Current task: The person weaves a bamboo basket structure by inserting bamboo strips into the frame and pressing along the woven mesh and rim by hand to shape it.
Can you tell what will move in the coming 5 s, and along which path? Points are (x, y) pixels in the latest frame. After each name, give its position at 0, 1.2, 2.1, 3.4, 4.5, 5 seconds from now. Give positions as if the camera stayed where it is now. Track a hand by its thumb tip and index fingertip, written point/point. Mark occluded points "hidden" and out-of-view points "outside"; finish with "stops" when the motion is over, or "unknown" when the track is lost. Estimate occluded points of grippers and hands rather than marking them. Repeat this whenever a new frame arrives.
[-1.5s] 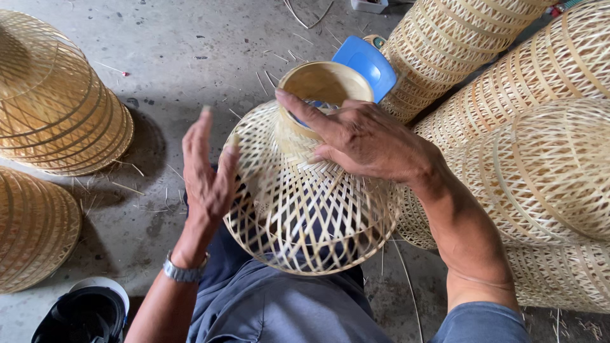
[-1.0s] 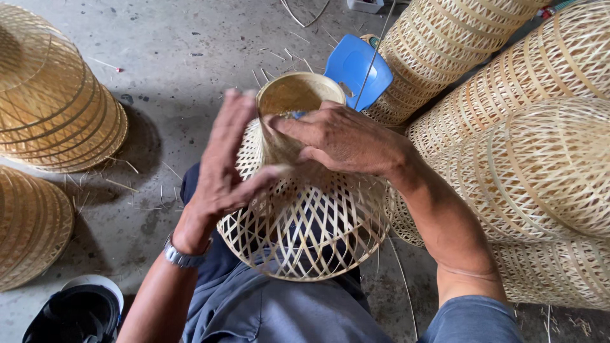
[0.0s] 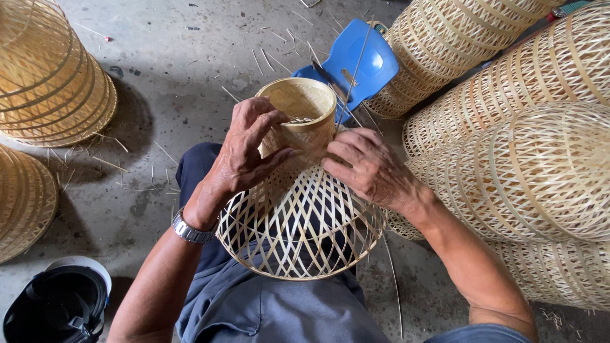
long thin bamboo strip: (350, 88) (349, 86) (353, 86) (418, 106) (419, 150) (421, 166)
left hand: (294, 154)/(287, 117) (317, 194)/(295, 108) (316, 194)/(298, 113) (313, 187)/(298, 115) (312, 183)/(298, 118) (309, 184)/(298, 118)
right hand: (336, 164)/(326, 160) (335, 178)/(327, 169) (337, 171)/(324, 168) (332, 173)/(343, 174) (328, 181)/(327, 176) (326, 180)/(328, 178)

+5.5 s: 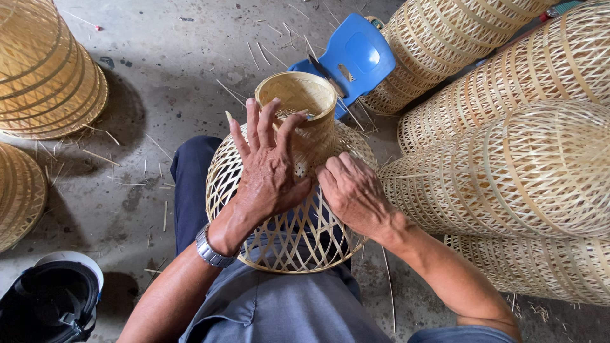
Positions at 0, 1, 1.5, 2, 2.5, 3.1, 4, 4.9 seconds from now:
bell-shaped woven bamboo basket frame: (293, 182) (292, 181) (292, 180) (293, 182) (293, 182) (292, 180) (300, 168) (298, 175)
long thin bamboo strip: (419, 175) (417, 185) (414, 192) (416, 198) (416, 206) (417, 206) (420, 189) (422, 233)
left hand: (312, 179)/(299, 114) (313, 176)/(300, 116) (297, 185)/(304, 139) (302, 189)/(307, 170) (305, 190)/(309, 172) (305, 191)/(309, 173) (301, 183)/(316, 167) (310, 184)/(312, 148)
right hand: (326, 177)/(326, 175) (330, 180)/(322, 173) (336, 181)/(326, 171) (332, 184)/(325, 174) (327, 189)/(322, 179) (336, 184)/(326, 176) (333, 166)/(333, 165) (335, 185)/(326, 172)

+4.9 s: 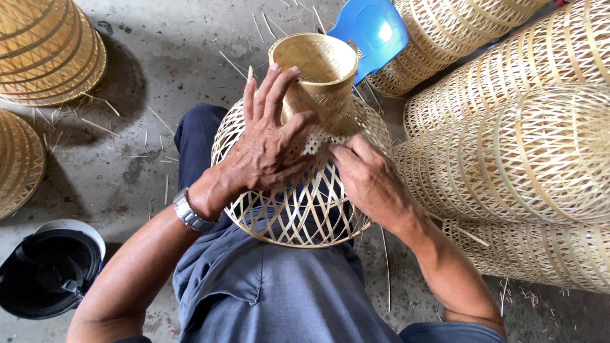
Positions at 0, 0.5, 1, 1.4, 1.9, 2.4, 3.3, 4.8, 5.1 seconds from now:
bell-shaped woven bamboo basket frame: (303, 151) (302, 150) (303, 154) (311, 130) (329, 132) (327, 124) (317, 116) (312, 114) (312, 114)
left hand: (316, 160)/(319, 122) (318, 164)/(324, 100) (313, 133)/(301, 71) (290, 82)/(273, 65) (273, 132)/(261, 138) (271, 147)/(285, 143) (278, 163)/(296, 142) (282, 158)/(299, 139) (286, 158)/(304, 140)
right hand: (341, 162)/(332, 149) (344, 162)/(334, 158) (379, 131)/(374, 126) (413, 145)/(428, 131) (423, 125)/(429, 102) (416, 105)/(421, 85) (326, 149)/(328, 133) (335, 146)/(333, 130) (339, 149)/(334, 131)

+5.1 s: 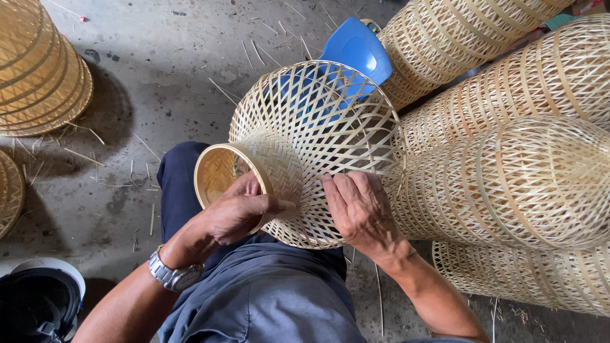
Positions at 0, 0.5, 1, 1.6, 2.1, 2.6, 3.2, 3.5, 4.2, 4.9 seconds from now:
bell-shaped woven bamboo basket frame: (305, 158) (305, 158) (306, 157) (315, 162) (318, 165) stops
left hand: (279, 204)/(297, 182) (274, 204)/(297, 181) (277, 203)/(298, 179) (270, 187)/(281, 179) (269, 186)/(286, 174) (266, 186)/(277, 179) (268, 185)/(283, 177) (268, 186)/(282, 179) (267, 185)/(282, 172) (271, 186)/(280, 179)
right hand: (333, 193)/(328, 176) (342, 183)/(341, 171) (342, 193)/(337, 181) (339, 182)/(335, 167) (338, 180)/(332, 166) (338, 182)/(332, 168) (336, 183)/(331, 168) (335, 184)/(331, 168) (336, 188)/(331, 170) (340, 189)/(333, 175)

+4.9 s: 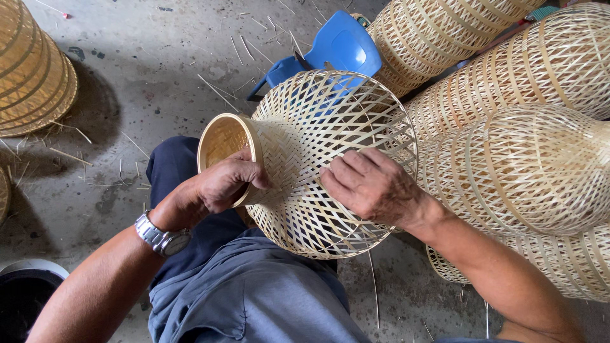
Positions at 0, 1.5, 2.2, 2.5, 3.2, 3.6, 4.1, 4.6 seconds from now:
right hand: (335, 186)/(328, 172) (323, 206)/(324, 186) (322, 206)/(321, 184) (323, 206)/(320, 185) (325, 204)/(322, 183) (322, 210)/(319, 184) (321, 210)/(317, 184) (318, 215)/(317, 182)

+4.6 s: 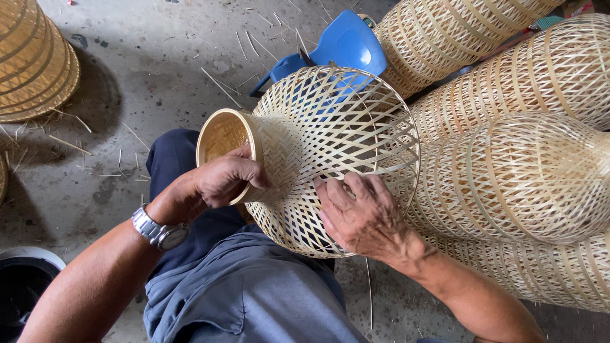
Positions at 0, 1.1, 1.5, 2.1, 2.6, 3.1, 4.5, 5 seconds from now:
bell-shaped woven bamboo basket frame: (315, 161) (312, 163) (315, 163) (327, 171) (332, 177) (334, 181) (333, 172) (335, 165)
left hand: (263, 181)/(281, 164) (261, 177)/(274, 168) (259, 179)/(277, 166) (266, 196)/(283, 187) (271, 203)/(293, 186) (273, 204)/(298, 190) (265, 183)/(285, 173) (254, 171)/(280, 149)
right hand: (321, 215)/(322, 181) (318, 212)/(320, 176) (322, 214)/(321, 178) (337, 222)/(329, 202) (337, 220)/(334, 212) (345, 229)/(350, 208) (367, 213)/(371, 207) (363, 226)/(372, 216)

